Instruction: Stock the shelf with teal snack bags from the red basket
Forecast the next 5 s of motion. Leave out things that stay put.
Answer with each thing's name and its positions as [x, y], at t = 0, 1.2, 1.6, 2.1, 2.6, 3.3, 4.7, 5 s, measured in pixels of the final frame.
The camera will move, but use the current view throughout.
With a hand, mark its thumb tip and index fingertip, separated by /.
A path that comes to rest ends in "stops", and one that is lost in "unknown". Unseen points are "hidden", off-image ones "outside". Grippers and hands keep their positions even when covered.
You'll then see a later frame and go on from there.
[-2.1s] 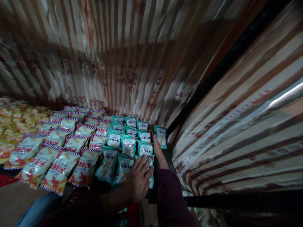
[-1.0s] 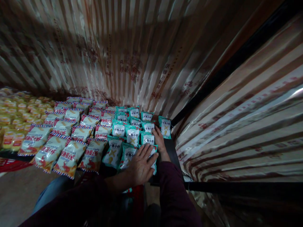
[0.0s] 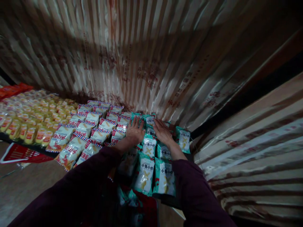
left hand: [145, 130]/[143, 122] [143, 125]/[143, 119] [146, 124]/[146, 118] [150, 127]/[149, 120] [148, 125]/[147, 118] [147, 129]/[146, 123] [150, 127]/[150, 119] [150, 127]/[151, 118]
right hand: [153, 125]/[152, 119] [144, 122]/[145, 118] [149, 121]/[152, 118] [154, 124]/[159, 121] [153, 124]/[158, 120] [149, 124]/[149, 120] [164, 129]/[169, 124] [165, 128]/[171, 123]

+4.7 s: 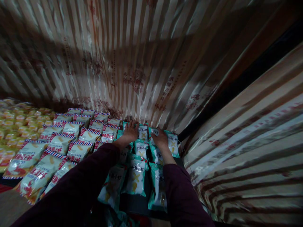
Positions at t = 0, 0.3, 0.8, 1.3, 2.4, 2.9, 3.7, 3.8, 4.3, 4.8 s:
teal snack bag: [159, 187] [159, 187] [161, 190] [157, 182] [159, 178] stops
teal snack bag: [136, 177] [136, 177] [136, 177] [136, 177] [133, 178] [134, 176] [130, 181] [131, 181] [133, 177] [135, 173]
left hand: [138, 133]/[138, 124] [137, 133]/[138, 124] [165, 200]/[167, 172] [159, 185]/[162, 164] [141, 196]/[144, 179] [141, 195]/[146, 178] [119, 198]/[125, 180] [118, 199]/[125, 181] [128, 218]/[134, 191] [131, 206]/[134, 183]
right hand: [152, 134]/[157, 128] [153, 133]/[158, 128] [170, 163]/[168, 155] [164, 156]/[163, 149] [144, 151]/[142, 145] [140, 150]/[140, 145] [134, 185]/[135, 169] [134, 189]/[138, 173] [137, 187]/[141, 171] [137, 178]/[145, 164]

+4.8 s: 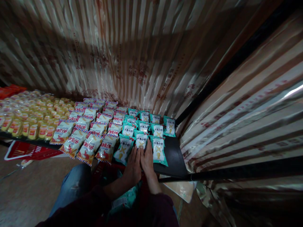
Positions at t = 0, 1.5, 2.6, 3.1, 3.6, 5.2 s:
left hand: [138, 163]/[140, 149] [147, 167]/[150, 153] [157, 161]/[155, 146] [156, 162]/[156, 146] [148, 186]/[153, 170] [112, 208]/[117, 197]
right hand: [142, 147]/[148, 139] [165, 150]/[169, 142] [166, 135]/[165, 131] [168, 136]/[166, 132] [153, 171]/[152, 162] unknown

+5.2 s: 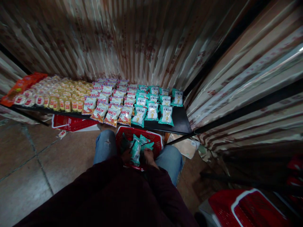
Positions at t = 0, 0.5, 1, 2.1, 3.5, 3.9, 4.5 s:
teal snack bag: [136, 150] [134, 149] [136, 148] [137, 147] [141, 143] [139, 145] [138, 147]
left hand: [135, 155]/[137, 150] [135, 149]/[136, 148] [134, 144]/[134, 144] [135, 141]/[135, 138] [143, 146]/[142, 144] unknown

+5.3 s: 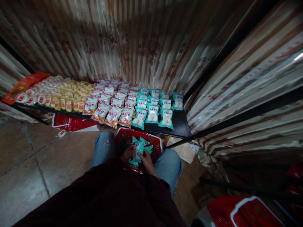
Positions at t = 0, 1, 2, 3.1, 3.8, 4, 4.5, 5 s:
teal snack bag: [139, 150] [147, 146] [156, 129] [155, 119] stops
left hand: [138, 150]/[137, 148] [141, 151]/[145, 146] [150, 137]/[154, 128] [151, 131]/[153, 122] [144, 123]/[145, 114] [142, 121]/[142, 113] [144, 119]/[142, 111] [146, 121]/[145, 112]
right hand: [139, 153]/[140, 149] [149, 152]/[153, 145] unknown

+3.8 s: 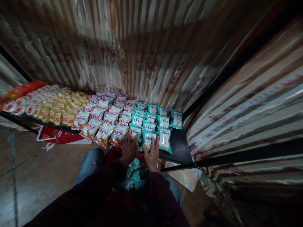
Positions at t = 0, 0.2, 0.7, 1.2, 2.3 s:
left hand: [137, 144]/[138, 134] [135, 142]/[136, 132] [137, 139]/[136, 130] [139, 142]/[138, 132] [144, 147]/[147, 139]

